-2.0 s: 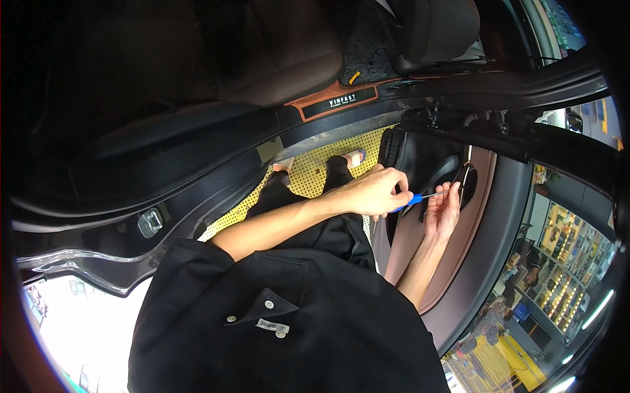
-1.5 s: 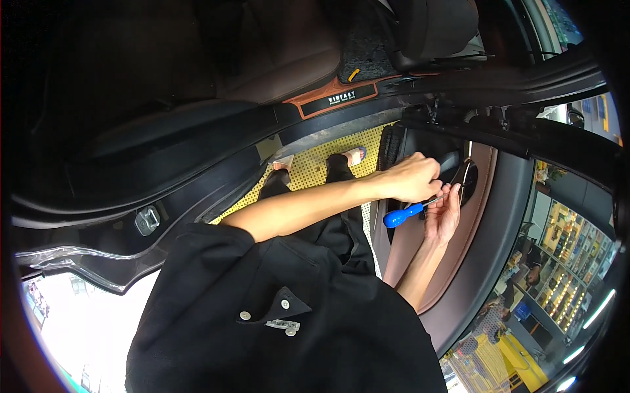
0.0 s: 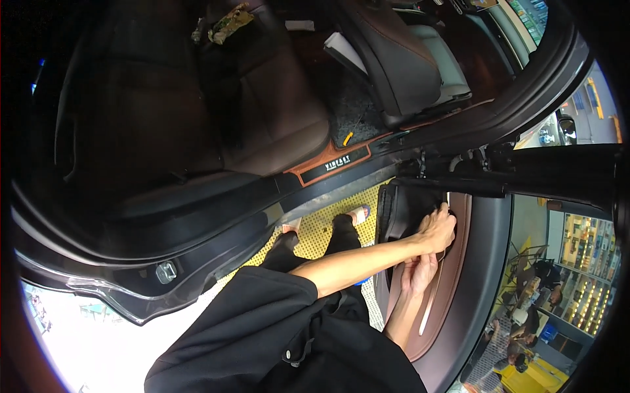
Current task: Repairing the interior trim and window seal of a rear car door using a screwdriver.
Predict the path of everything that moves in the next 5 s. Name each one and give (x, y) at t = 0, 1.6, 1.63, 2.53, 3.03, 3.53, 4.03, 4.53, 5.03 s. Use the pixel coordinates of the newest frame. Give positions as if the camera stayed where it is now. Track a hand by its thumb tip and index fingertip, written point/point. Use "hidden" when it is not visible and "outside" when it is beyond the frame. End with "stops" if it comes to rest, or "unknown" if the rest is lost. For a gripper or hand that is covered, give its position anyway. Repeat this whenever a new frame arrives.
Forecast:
blue-handled screwdriver: (379, 278) hidden hidden (322, 239) (343, 257) (321, 235) (317, 219) (317, 214) (327, 187)
left hand: (448, 235)/(446, 229) (302, 222)/(299, 229) (304, 224)/(302, 231) (308, 244)/(319, 238) (335, 271)/(320, 270) (316, 249)/(313, 251) (311, 243)/(301, 252) (315, 243)/(306, 250) (325, 213)/(316, 222)
right hand: (424, 244)/(424, 237) (391, 244)/(395, 242) (390, 245)/(396, 242) (367, 230)/(360, 233) (364, 228)/(349, 230) (333, 236)/(322, 234) (346, 182)/(350, 181) (346, 139)/(353, 137) (335, 132)/(345, 132)

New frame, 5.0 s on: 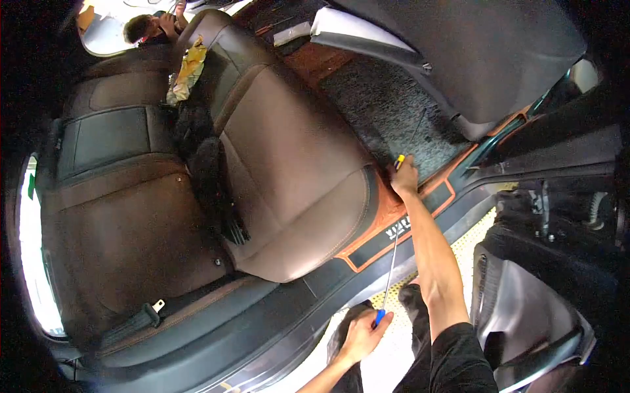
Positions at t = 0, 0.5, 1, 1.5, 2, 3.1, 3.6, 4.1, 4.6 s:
blue-handled screwdriver: (388, 285) (406, 226) (402, 149) stops
yellow-handled screwdriver: (408, 144) (458, 235) (429, 340) (425, 343) (412, 344) outside outside outside (438, 356)
left hand: (390, 316)/(378, 327) (410, 254)/(400, 264) (397, 190)/(393, 188) (391, 174)/(389, 166) (413, 306)/(421, 301) (399, 392)/(419, 370) outside/(379, 391) outside (473, 368)/(475, 361)
right hand: (392, 165)/(407, 161) (452, 273)/(451, 271) (433, 346)/(430, 350) (417, 359)/(412, 365) (393, 364)/(389, 356) outside outside outside (422, 356)/(439, 334)

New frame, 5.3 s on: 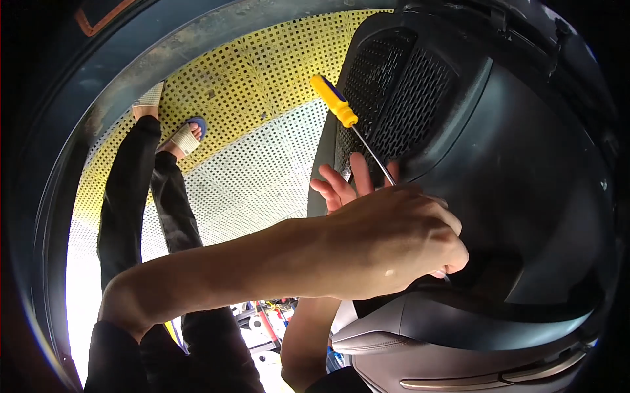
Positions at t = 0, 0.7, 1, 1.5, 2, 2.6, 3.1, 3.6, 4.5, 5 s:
yellow-handled screwdriver: (376, 159) (388, 153) (385, 155) (383, 165) (364, 164) (358, 139) (334, 158) (339, 157) (375, 183) (373, 183)
left hand: (416, 232)/(417, 235) (412, 204)/(404, 168) (382, 210)/(376, 177) (394, 261)/(399, 250) (377, 263)/(398, 252) (329, 147)/(355, 116) (327, 149)/(323, 134) (326, 151)/(322, 136) (340, 156)/(352, 124) (345, 161)/(352, 124)
right hand: (373, 207)/(373, 160) (387, 213)/(385, 169) (397, 211)/(394, 169) (406, 213)/(391, 175) (374, 184)/(360, 149) (362, 167)/(348, 148) (346, 172)/(328, 159) (356, 196)/(341, 177) (398, 224)/(383, 190) (411, 242)/(387, 188)

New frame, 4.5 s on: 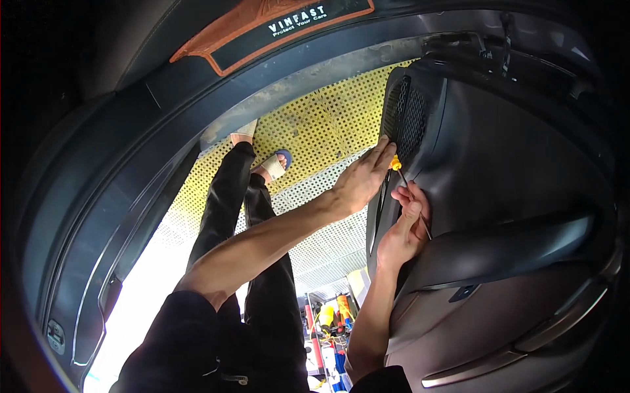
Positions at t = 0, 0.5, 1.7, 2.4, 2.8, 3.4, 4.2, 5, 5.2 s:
yellow-handled screwdriver: (406, 183) (403, 181) (387, 180) (404, 187) (404, 192) (400, 191) (400, 190) (406, 183) (405, 184)
left hand: (385, 169)/(391, 145) (388, 171)/(390, 145) (383, 183)/(384, 160) (420, 242)/(418, 222) (431, 270)/(423, 234) (433, 274)/(415, 239) (430, 274)/(410, 238) (423, 267)/(411, 233) (414, 252)/(414, 230)
right hand: (417, 203)/(409, 185) (424, 212)/(410, 181) (396, 206)/(389, 190) (385, 304)/(436, 279) (419, 258)/(491, 248) (424, 259)/(488, 248) (416, 260)/(486, 245) (407, 264)/(480, 246) (410, 262)/(480, 247)

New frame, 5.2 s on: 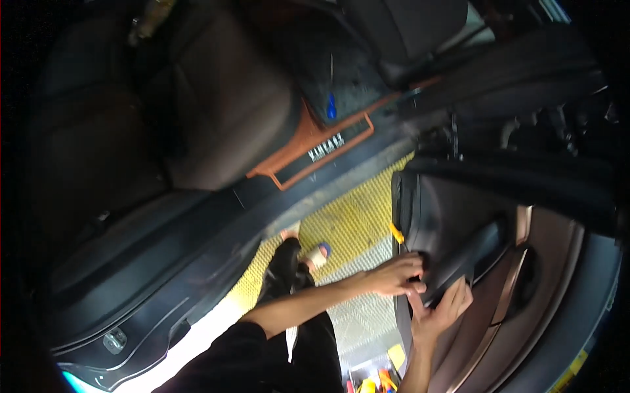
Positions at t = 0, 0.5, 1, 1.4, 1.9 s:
left hand: (420, 292)/(419, 279) (412, 271)/(420, 268) (412, 267)/(415, 267) (419, 272)/(420, 265) (420, 261)/(424, 262)
right hand: (410, 291)/(458, 273) (425, 282)/(457, 266) (425, 276)/(457, 262) (428, 277)/(458, 268) (450, 292)/(487, 274)

